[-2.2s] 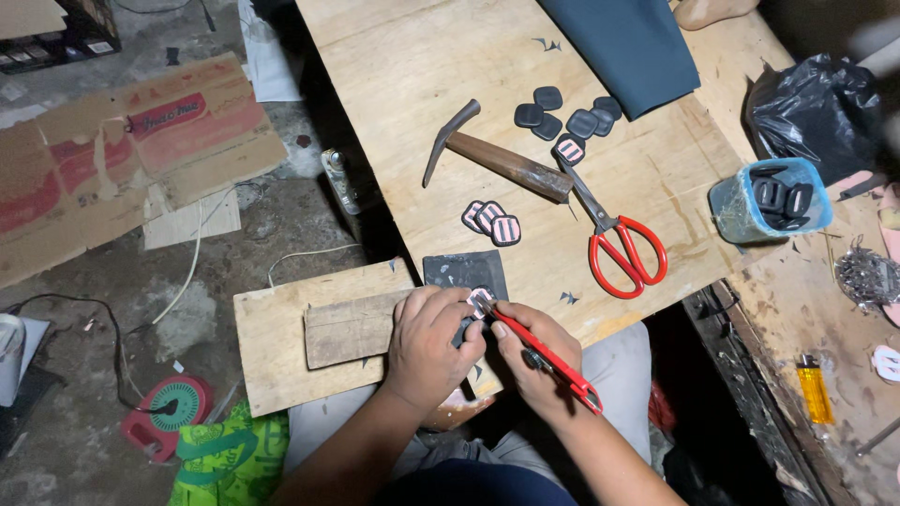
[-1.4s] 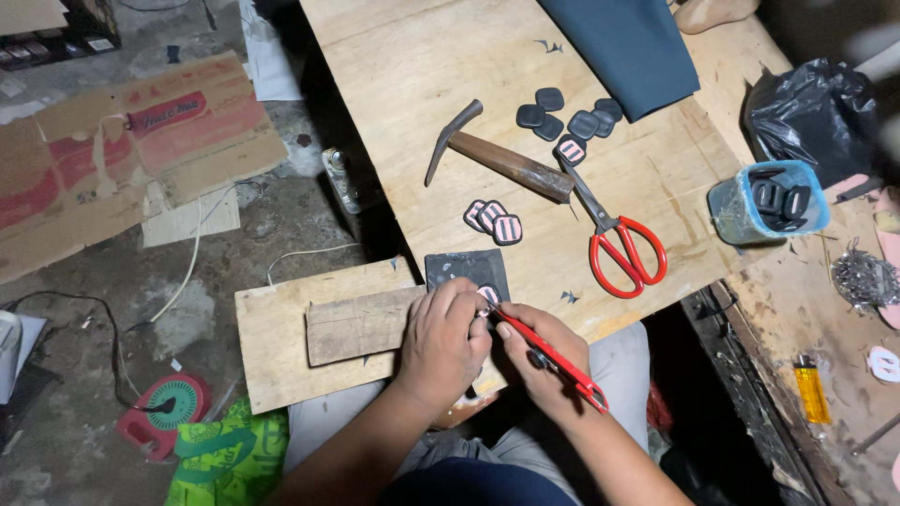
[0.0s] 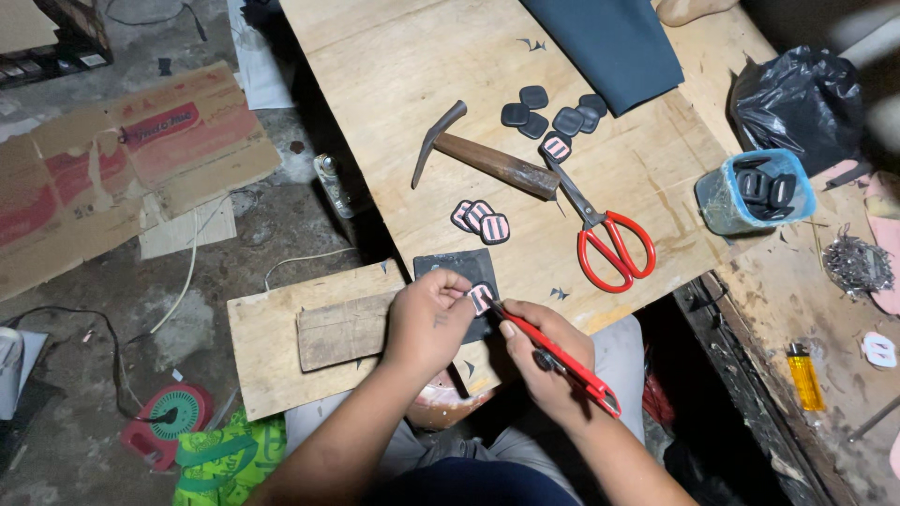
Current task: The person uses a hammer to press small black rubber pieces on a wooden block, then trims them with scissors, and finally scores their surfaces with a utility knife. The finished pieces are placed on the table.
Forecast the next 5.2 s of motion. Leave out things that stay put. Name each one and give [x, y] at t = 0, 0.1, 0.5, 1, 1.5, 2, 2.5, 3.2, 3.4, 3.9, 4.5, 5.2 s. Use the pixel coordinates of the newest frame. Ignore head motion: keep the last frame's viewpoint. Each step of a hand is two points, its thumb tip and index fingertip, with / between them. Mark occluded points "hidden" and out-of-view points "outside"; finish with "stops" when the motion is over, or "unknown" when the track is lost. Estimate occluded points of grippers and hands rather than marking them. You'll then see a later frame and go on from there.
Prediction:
red utility knife: [557, 357] [561, 355] [574, 322] [540, 328] [537, 319] [580, 320] [560, 309] [568, 312] [566, 312] [551, 315] [548, 317] [544, 314]
black rubber piece with pink striped face: [480, 298] [477, 296] [479, 292] [478, 294] [476, 292] [486, 265] [490, 244] [495, 215] stops
black rubber piece with pink striped face: [555, 148] [555, 148] [555, 148] [555, 148] [555, 148] [555, 148] [565, 142] [461, 274] [460, 281] [479, 283] stops
left hand: [467, 302]/[467, 293] [468, 297]/[469, 285] [467, 299]/[466, 286] [466, 301]/[465, 288] [466, 297]/[468, 294] [477, 267]/[474, 259] [563, 148]/[562, 140] [463, 277]/[454, 266] [464, 301]/[453, 273] [476, 306]/[471, 288] stops
right hand: [509, 331]/[511, 308] [513, 326]/[513, 305] [516, 318]/[518, 309] [496, 321]/[501, 298] [490, 315]/[490, 291] [544, 286]/[559, 261] [520, 291]/[543, 263] [529, 309]/[523, 292] [515, 300]/[515, 288] [504, 297]/[511, 274] [501, 295]/[506, 274] [497, 290]/[498, 277]

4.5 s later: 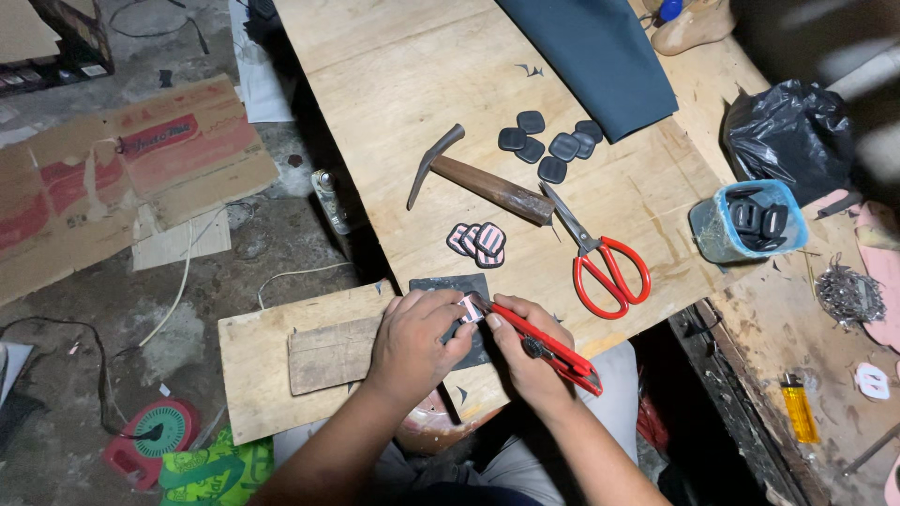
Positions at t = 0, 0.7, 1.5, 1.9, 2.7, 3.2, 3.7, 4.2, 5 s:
red utility knife: [541, 344] [536, 342] [550, 356] [537, 357] [536, 360] [534, 372] [547, 371] [573, 341] [573, 340]
black rubber piece with pink striped face: [551, 169] [551, 169] [551, 169] [551, 169] [551, 169] [551, 169] [551, 169] [551, 169] [509, 245]
left hand: [467, 331]/[462, 313] [470, 328]/[465, 314] [468, 332]/[469, 309] [469, 336]/[459, 296] [465, 327]/[455, 292] [470, 307]/[456, 295] [466, 313]/[455, 301] [500, 219]/[505, 209] [533, 216]/[535, 209]
right hand: [493, 321]/[499, 299] [489, 317]/[491, 303] [500, 335]/[503, 317] [490, 329]/[499, 306] [489, 331]/[497, 310] [492, 342]/[498, 318] [501, 344]/[503, 325] [538, 314]/[541, 296] [535, 312]/[538, 296]

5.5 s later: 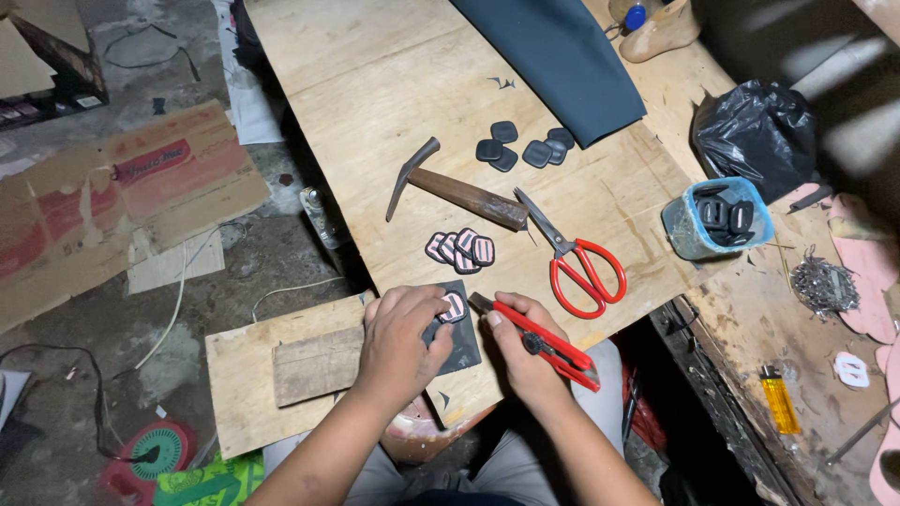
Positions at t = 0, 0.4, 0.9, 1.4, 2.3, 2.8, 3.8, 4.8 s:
red utility knife: [537, 339] [516, 334] [510, 337] [514, 353] [499, 350] [496, 353] [511, 358] [541, 342]
black rubber piece with pink striped face: [450, 306] [446, 306] [448, 304] [453, 308] [448, 305] [451, 305] [458, 306] [487, 254]
left hand: [447, 333]/[445, 308] [442, 330]/[438, 310] [444, 328]/[443, 312] [446, 328]/[446, 308] [444, 328]/[432, 298] [444, 329]/[437, 300] [438, 308]/[430, 301] [487, 145]/[498, 136]
right hand: [494, 318]/[501, 298] [471, 315]/[478, 295] [465, 315]/[470, 301] [470, 329]/[476, 310] [456, 325]/[462, 302] [457, 329]/[462, 309] [471, 336]/[473, 318] [503, 314]/[508, 302]

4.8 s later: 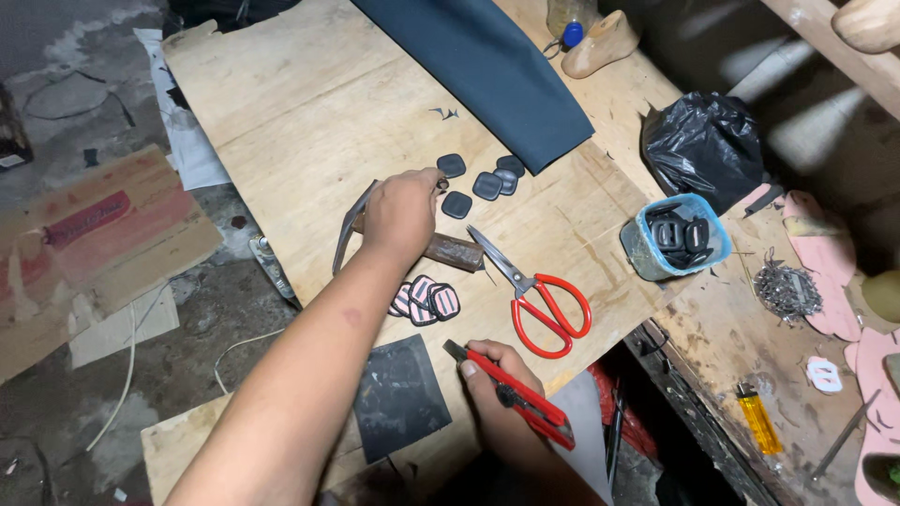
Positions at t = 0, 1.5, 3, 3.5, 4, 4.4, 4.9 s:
red utility knife: [512, 392] [477, 408] [468, 438] [475, 442] [493, 453] [524, 431] [522, 428]
black rubber piece with pink striped face: [439, 184] [397, 386] [408, 377] [416, 374] [415, 370] [428, 337] [442, 300]
left hand: [432, 185]/[442, 174] [401, 411]/[391, 393] [403, 407]/[388, 387] [401, 382]/[386, 367] [398, 379]/[398, 362] [420, 274]/[426, 260] [443, 207]/[460, 189]
right hand: [467, 367]/[473, 350] [423, 393]/[429, 377] [420, 413]/[421, 391] [424, 416]/[430, 390] [442, 418]/[447, 395] [480, 397]/[487, 376] [478, 400]/[481, 381]

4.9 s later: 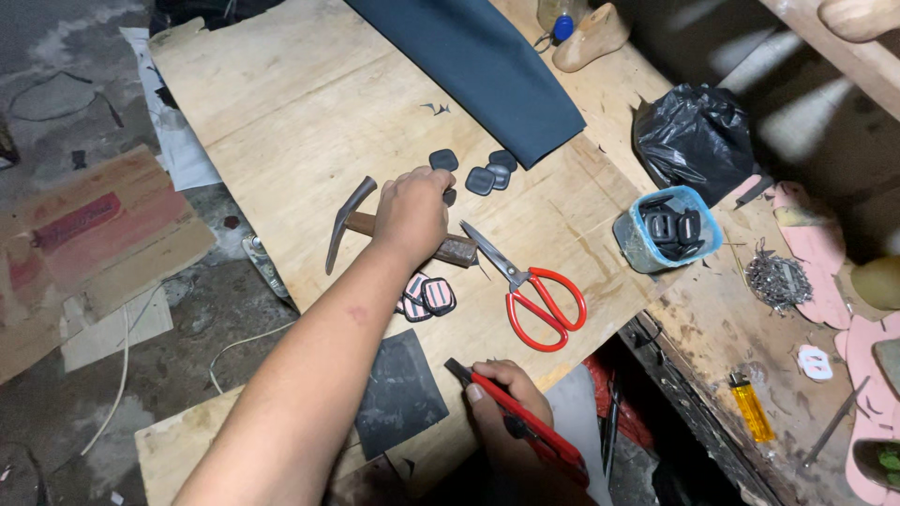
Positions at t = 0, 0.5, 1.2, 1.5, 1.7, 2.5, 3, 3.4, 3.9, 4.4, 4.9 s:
red utility knife: [519, 419] [507, 414] [482, 399] [476, 398] [484, 403] [484, 420] [446, 445] [479, 431] [470, 443] [509, 429] [513, 400]
black rubber piece with pink striped face: [449, 195] [396, 382] [400, 377] [399, 375] [403, 375] [407, 378] [408, 372] [412, 372] [417, 365] [420, 352] [451, 297]
left hand: [436, 201]/[452, 182] [396, 408]/[392, 383] [399, 406]/[391, 382] [399, 404]/[394, 386] [402, 402]/[393, 388] [409, 407]/[388, 374] [403, 405]/[383, 372] [404, 397]/[385, 366] [399, 375]/[379, 362] [398, 364]/[401, 354] [457, 217]/[471, 203]
right hand: [474, 393]/[477, 374] [460, 394]/[465, 369] [429, 382]/[436, 357] [420, 382]/[427, 365] [428, 389]/[433, 373] [430, 399]/[438, 371] [403, 408]/[406, 391] [424, 406]/[431, 377] [423, 415]/[426, 392] [465, 393]/[473, 370] [469, 374]/[476, 354]

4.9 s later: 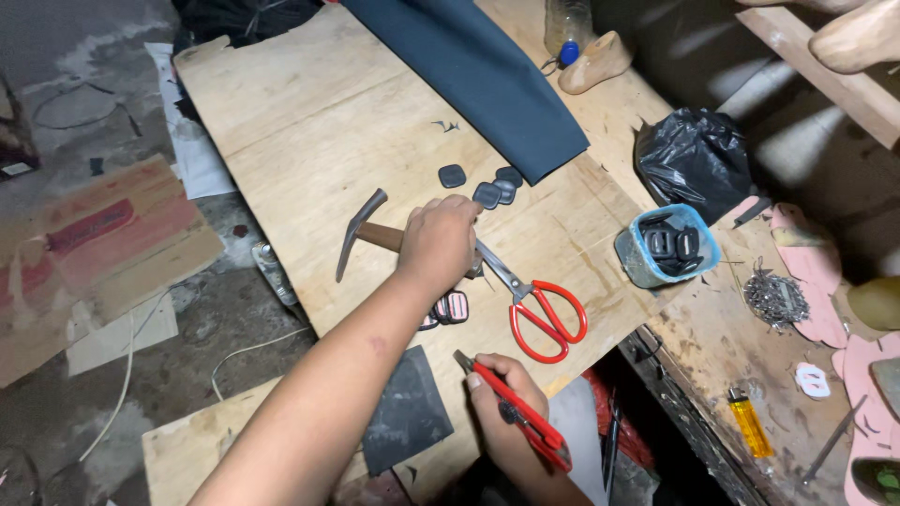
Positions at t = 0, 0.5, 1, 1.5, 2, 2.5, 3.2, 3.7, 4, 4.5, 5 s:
red utility knife: [516, 409] [519, 407] [508, 406] [485, 399] [483, 406] [490, 410] [457, 439] [462, 432] [485, 427] [469, 444] [520, 403]
black rubber piece with pink striped face: [487, 195] [468, 231] [408, 384] [406, 381] [406, 382] [407, 384] [404, 380] [406, 377] [409, 377] [412, 373] [419, 357]
left hand: [465, 229]/[478, 216] [457, 239]/[461, 227] [408, 424]/[400, 395] [406, 409]/[396, 387] [407, 406]/[398, 390] [410, 410]/[395, 386] [399, 410]/[384, 386] [400, 406]/[386, 386] [398, 392]/[382, 370] [391, 373]/[379, 364] [401, 358]/[397, 344]
right hand: [473, 381]/[480, 363] [479, 380]/[486, 363] [458, 390]/[463, 364] [432, 385]/[438, 364] [429, 394]/[433, 381] [436, 399]/[442, 387] [407, 409]/[411, 388] [416, 410]/[420, 387] [434, 407]/[439, 379] [422, 414]/[425, 394] [476, 379]/[481, 354]

